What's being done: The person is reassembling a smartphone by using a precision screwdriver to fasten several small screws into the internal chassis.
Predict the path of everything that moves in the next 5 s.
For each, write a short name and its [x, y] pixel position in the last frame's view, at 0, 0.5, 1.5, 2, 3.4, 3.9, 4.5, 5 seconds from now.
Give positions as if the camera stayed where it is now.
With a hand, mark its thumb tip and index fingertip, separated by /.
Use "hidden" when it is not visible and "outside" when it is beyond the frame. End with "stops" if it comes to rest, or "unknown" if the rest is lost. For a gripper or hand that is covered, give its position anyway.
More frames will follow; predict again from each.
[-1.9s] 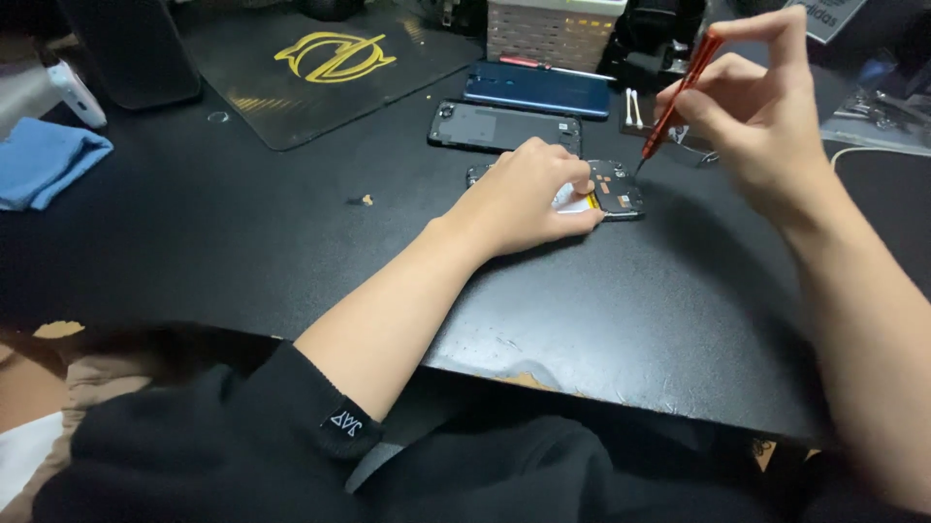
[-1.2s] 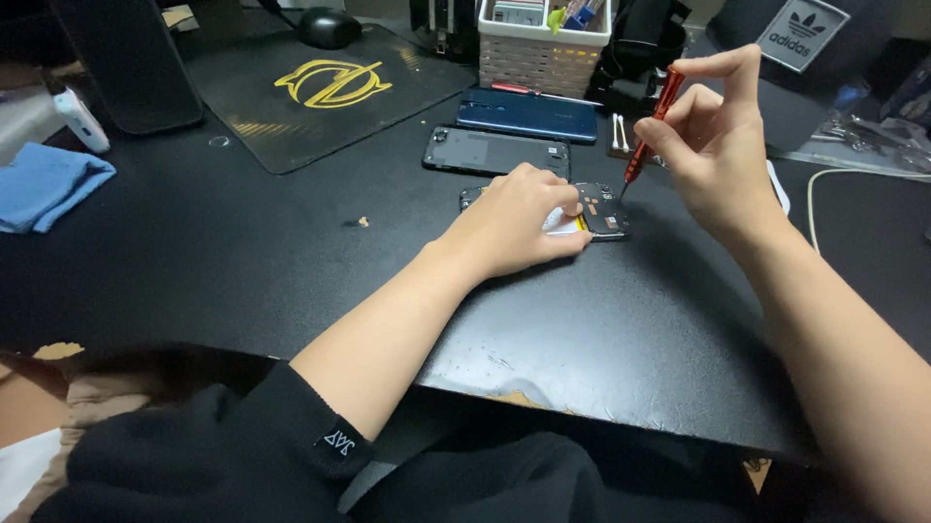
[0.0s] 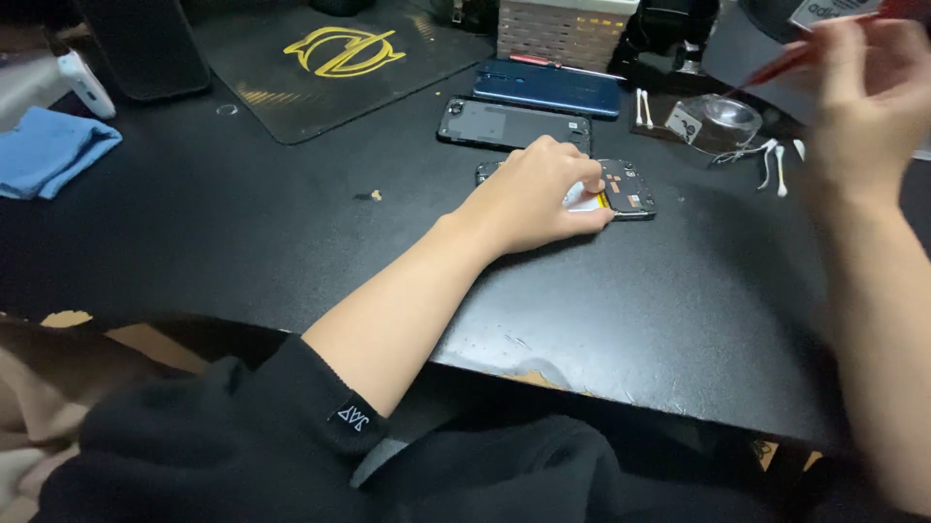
red precision screwdriver: [807, 52] [827, 72] [829, 75] [838, 64] [810, 53] [697, 97] [683, 105] [680, 109]
right hand: [823, 28]/[816, 37] [849, 53]/[843, 62] [832, 62]/[916, 15] [846, 53]/outside [827, 35]/[866, 19] [691, 91]/[734, 41] [679, 98]/[718, 54] [676, 103]/[715, 57]

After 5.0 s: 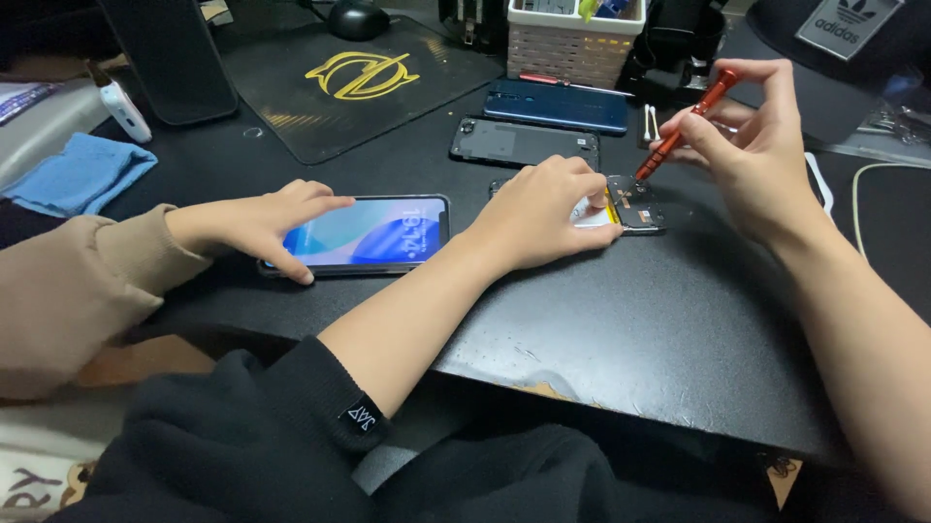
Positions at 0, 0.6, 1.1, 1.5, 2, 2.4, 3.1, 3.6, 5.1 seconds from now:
red precision screwdriver: [687, 125] [686, 127] [690, 131] [691, 122] [702, 113] [703, 113] [696, 120] [694, 125] [692, 130]
smartphone in a clear case: [356, 235] [356, 235] [356, 235] [294, 233] [229, 184] [249, 164] [236, 176] stops
left hand: [618, 233]/[589, 220] [620, 232]/[595, 217] [606, 242]/[585, 157] [413, 231]/[397, 194] [237, 61]/[200, 98] [257, 77]/[227, 83] [615, 239]/[608, 181] [613, 234]/[611, 199] [614, 235]/[615, 206]
right hand: [683, 120]/[720, 75] [682, 119]/[719, 76] [686, 121]/[725, 80] [691, 116]/[733, 72] [700, 108]/[741, 64] [702, 105]/[744, 64] [692, 108]/[731, 68] [687, 112]/[732, 74] [684, 114]/[729, 81]

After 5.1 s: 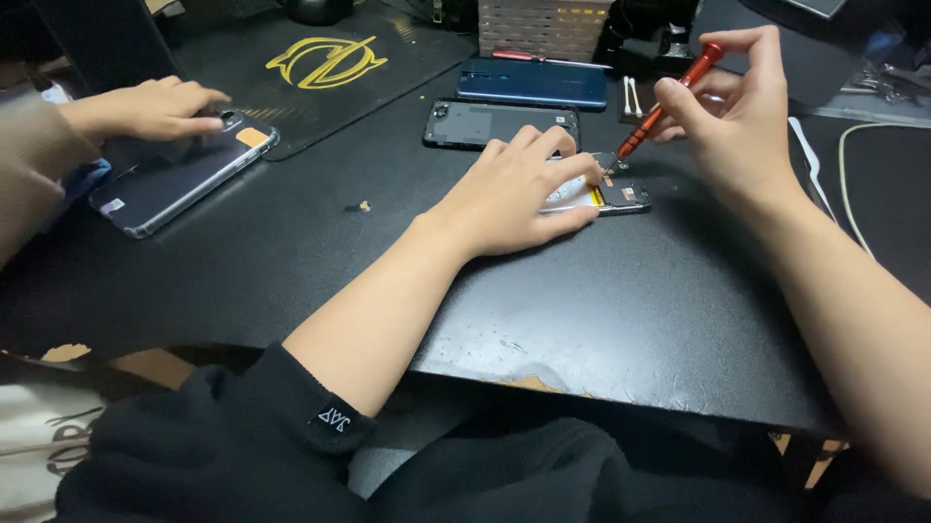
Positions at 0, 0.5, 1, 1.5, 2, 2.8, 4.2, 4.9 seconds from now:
red precision screwdriver: [668, 102] [665, 102] [669, 99] [668, 99] [640, 91] stops
right hand: [659, 85]/[703, 48] [658, 86]/[705, 48] [660, 83]/[708, 45] [658, 83]/[705, 47] [644, 97]/[662, 33] [616, 95]/[662, 33] stops

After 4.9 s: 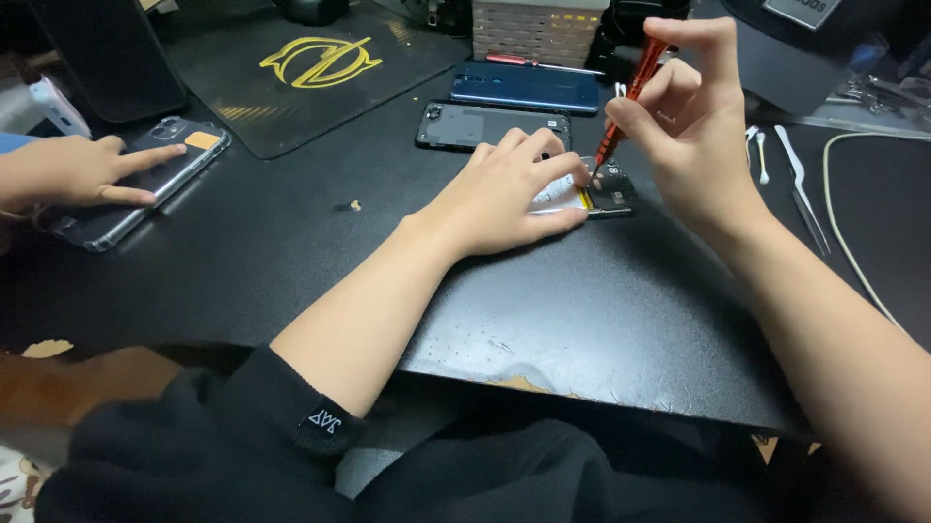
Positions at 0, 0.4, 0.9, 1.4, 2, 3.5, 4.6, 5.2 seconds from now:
red precision screwdriver: [628, 99] [621, 98] [628, 102] [620, 96] [628, 104] [622, 103] [605, 100] [615, 98]
right hand: [608, 103]/[652, 34] [623, 97]/[638, 31] [610, 100]/[653, 40] [616, 101]/[632, 33] [599, 108]/[650, 39] [605, 115]/[642, 38] [589, 109]/[614, 44] [604, 100]/[629, 37]

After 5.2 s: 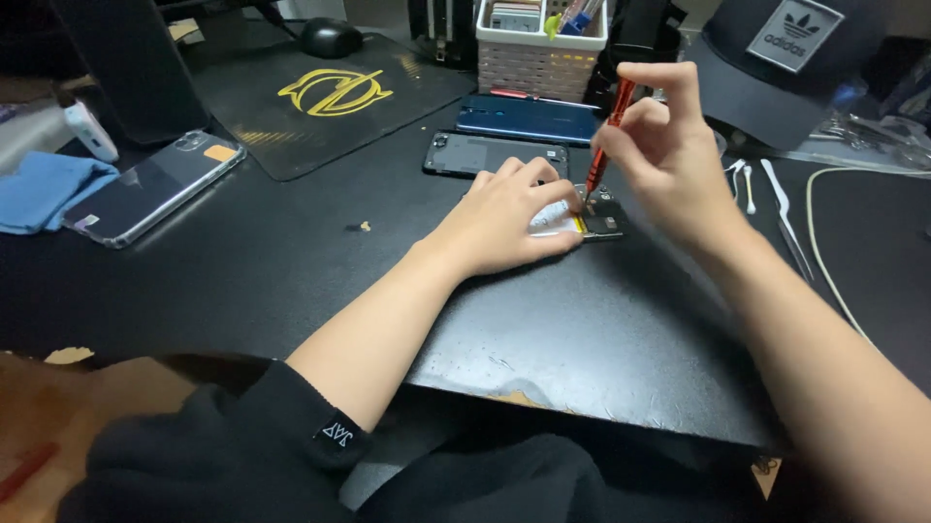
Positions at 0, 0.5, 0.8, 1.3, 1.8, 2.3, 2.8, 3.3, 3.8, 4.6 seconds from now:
red precision screwdriver: [610, 132] [607, 130] [603, 134] [621, 129] [792, 99] [780, 100] [784, 90] [659, 138] [649, 150] [648, 150]
right hand: [599, 133]/[621, 79] [593, 137]/[618, 81] [584, 140]/[613, 84] [616, 134]/[652, 70] [794, 93]/[853, 66] [782, 94]/[837, 66] [791, 84]/[856, 55] [657, 127]/[698, 95] [644, 139]/[682, 105] [645, 140]/[678, 103]

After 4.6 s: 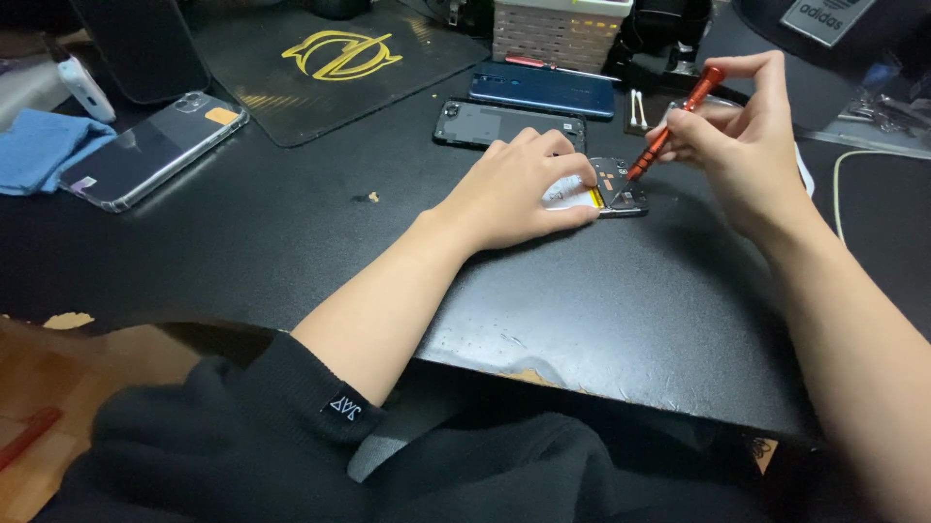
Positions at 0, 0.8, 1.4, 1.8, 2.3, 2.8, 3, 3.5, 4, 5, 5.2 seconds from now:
red precision screwdriver: [673, 123] [649, 117] [650, 117] [662, 122] [653, 116] [653, 119] [656, 119] [649, 114] [658, 119] [652, 120] [650, 115]
right hand: [671, 113]/[710, 74] [649, 121]/[678, 60] [652, 118]/[677, 60] [629, 127]/[697, 63] [659, 117]/[678, 58] [644, 122]/[683, 62] [631, 125]/[689, 64] [648, 122]/[671, 57] [625, 129]/[686, 62] [636, 128]/[680, 59] [652, 124]/[673, 59]

